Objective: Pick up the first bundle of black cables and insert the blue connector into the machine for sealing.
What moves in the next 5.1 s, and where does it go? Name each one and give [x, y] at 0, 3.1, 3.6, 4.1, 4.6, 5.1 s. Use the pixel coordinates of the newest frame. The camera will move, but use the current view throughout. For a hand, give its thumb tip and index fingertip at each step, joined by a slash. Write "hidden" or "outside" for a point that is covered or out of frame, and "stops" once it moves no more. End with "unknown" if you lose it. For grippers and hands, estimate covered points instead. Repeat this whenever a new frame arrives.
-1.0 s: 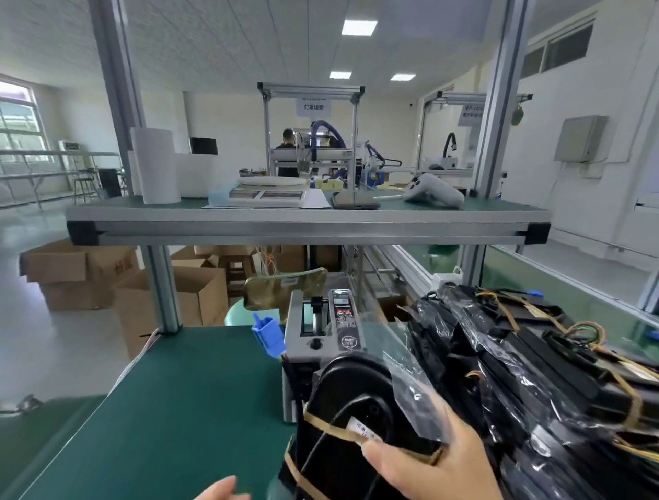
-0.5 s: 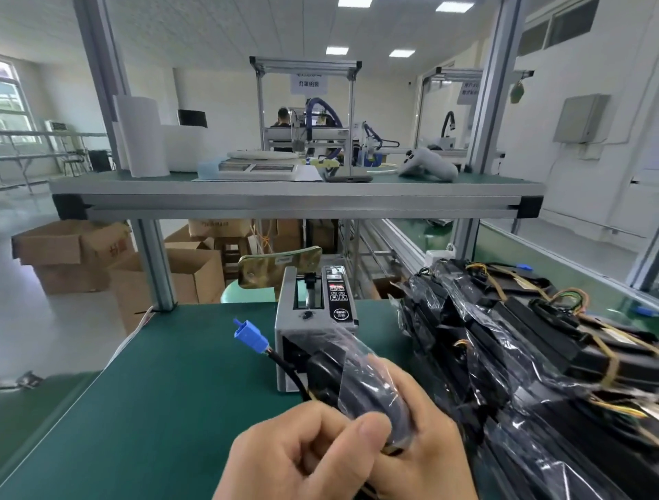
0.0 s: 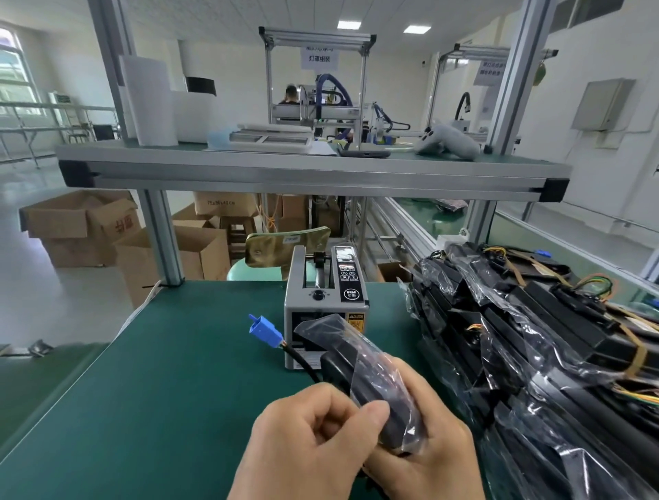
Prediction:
black plastic-wrapped lamp unit with cable and blue connector: [366, 397] hidden hidden hidden [408, 434] [412, 430]

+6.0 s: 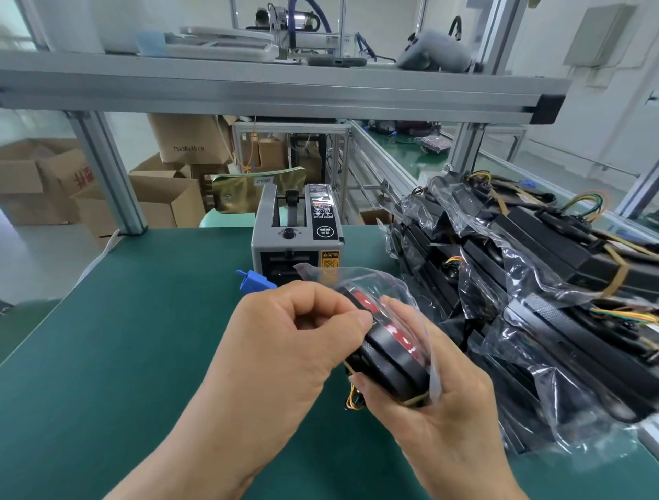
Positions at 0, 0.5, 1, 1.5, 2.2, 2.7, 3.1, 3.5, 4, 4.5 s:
black plastic-wrapped lamp unit with cable and blue connector: [383, 353] [382, 351] [375, 350] [378, 350] [345, 360] [336, 364] [340, 363] [336, 358] [345, 353] [350, 348]
left hand: [374, 312]/[370, 318] [382, 323]/[364, 318] [384, 320]/[341, 291] [383, 370]/[345, 307] [320, 376]/[313, 313] [322, 383]/[325, 328] [329, 381]/[335, 321] [264, 276]/[268, 280] [289, 267]/[293, 274] [285, 268]/[282, 271]
right hand: [359, 386]/[388, 300] [354, 384]/[388, 303] [345, 384]/[382, 306] [350, 391]/[384, 310] [418, 378]/[434, 315] [380, 338]/[379, 343] [396, 328]/[397, 345] [404, 349]/[400, 355] [411, 348]/[409, 347] [412, 348]/[411, 352]

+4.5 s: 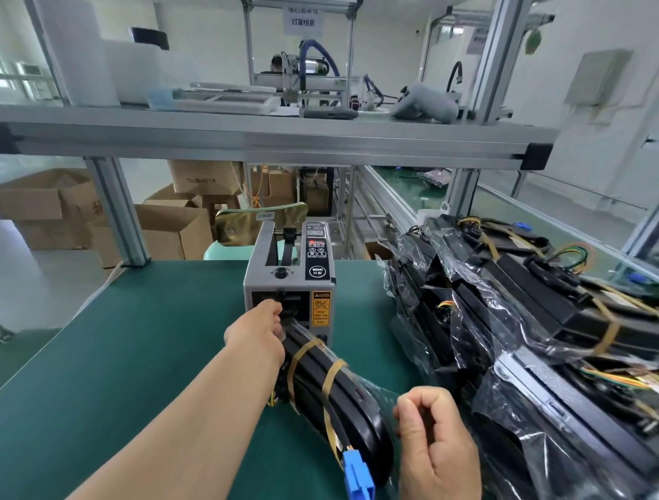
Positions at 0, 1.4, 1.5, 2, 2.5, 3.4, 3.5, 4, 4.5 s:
black plastic-wrapped lamp unit with cable and blue connector: [333, 400] [321, 420] [321, 421] [321, 421] [323, 422] [323, 420] [323, 418] [327, 416] [325, 399]
left hand: [277, 307]/[273, 311] [336, 410]/[335, 422] [335, 410]/[334, 420] [330, 410]/[326, 427] [338, 410]/[335, 423] [344, 408]/[322, 403] [335, 397]/[320, 402] [346, 398]/[319, 398] [263, 316]/[267, 332]
right hand: [397, 403]/[396, 407] [389, 403]/[386, 421] [390, 404]/[385, 421] [390, 406]/[385, 420] [390, 404]/[386, 419] [390, 406]/[387, 423] [391, 405]/[386, 420] [364, 413]/[373, 398] [334, 414]/[343, 402]

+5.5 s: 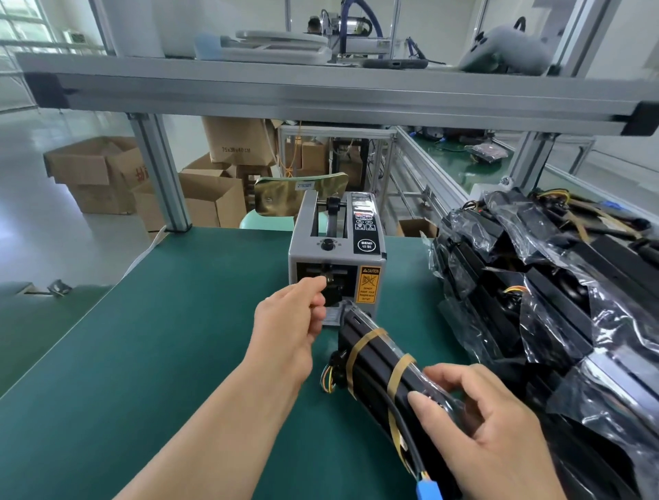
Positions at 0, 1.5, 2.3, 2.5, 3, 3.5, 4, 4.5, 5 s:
black plastic-wrapped lamp unit with cable and blue connector: [391, 390] [388, 394] [389, 394] [389, 394] [389, 393] [389, 401] [386, 398] [437, 352] [450, 360]
left hand: [325, 281]/[319, 289] [351, 320]/[348, 334] [350, 317]/[344, 329] [350, 317]/[347, 327] [345, 312]/[345, 324] [363, 320]/[347, 320] [332, 307]/[341, 319] [323, 283]/[327, 293] [325, 278]/[322, 281]
right hand: [403, 413]/[413, 397] [408, 420]/[406, 394] [407, 417]/[408, 394] [407, 415]/[408, 393] [404, 415]/[406, 392] [384, 389]/[402, 360] [335, 353]/[374, 354] [434, 369]/[458, 355] [439, 397]/[473, 354]

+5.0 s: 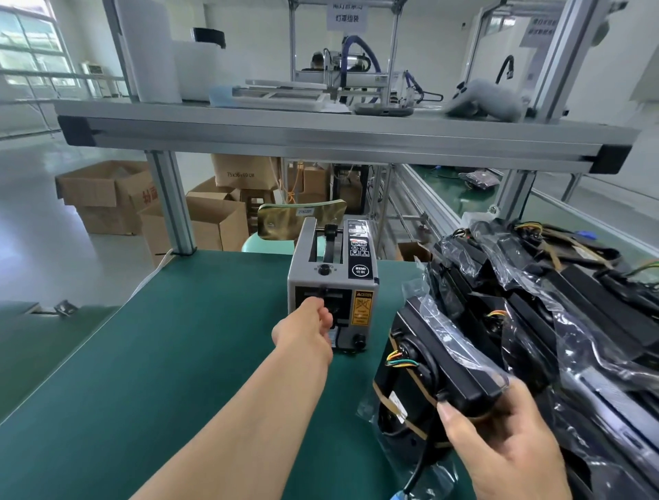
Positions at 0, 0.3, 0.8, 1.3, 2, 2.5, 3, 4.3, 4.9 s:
black plastic-wrapped lamp unit with cable and blue connector: [435, 379] [430, 380] [431, 406] [426, 401] [420, 400] [417, 399] [423, 396] [423, 401] [349, 397]
left hand: [322, 301]/[319, 304] [386, 327]/[371, 349] [440, 356]/[435, 365] [409, 353]/[399, 353] [414, 367]/[415, 375] [409, 364]/[409, 372] [423, 370]/[402, 369] [387, 379]/[358, 327] [374, 419]/[372, 355]
right hand: [426, 416]/[455, 374] [424, 423]/[446, 377] [427, 449]/[436, 387] [422, 447]/[436, 392] [424, 450]/[434, 392] [421, 452]/[432, 390] [415, 452]/[429, 400] [443, 450]/[457, 406] [420, 416]/[431, 356]

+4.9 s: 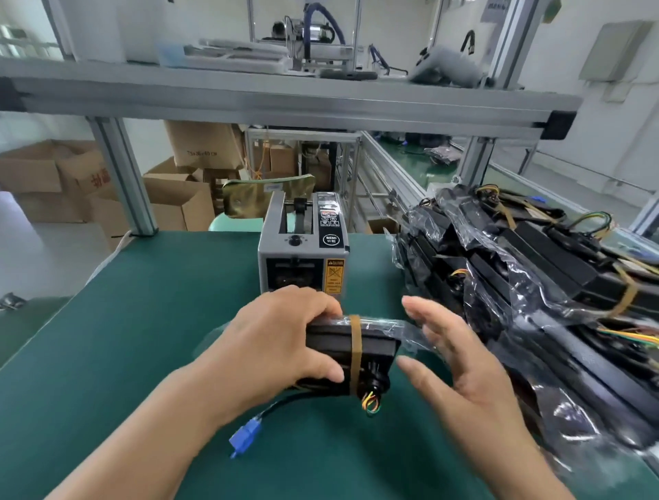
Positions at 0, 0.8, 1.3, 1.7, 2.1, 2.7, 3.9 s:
black plastic-wrapped lamp unit with cable and blue connector: [324, 356] [335, 370] [329, 376] [335, 373] [349, 376] [362, 385] [356, 385]
left hand: [348, 373]/[344, 314] [349, 388]/[351, 335] [286, 281]/[291, 287] [295, 274]/[297, 282] [290, 271]/[287, 271] [387, 375]/[388, 398] [382, 391]/[371, 406]
right hand: [391, 367]/[399, 310] [378, 373]/[388, 325] [381, 384]/[387, 382] [388, 377]/[397, 376] [399, 381]/[406, 388] [396, 369]/[405, 374] [397, 371]/[396, 379]

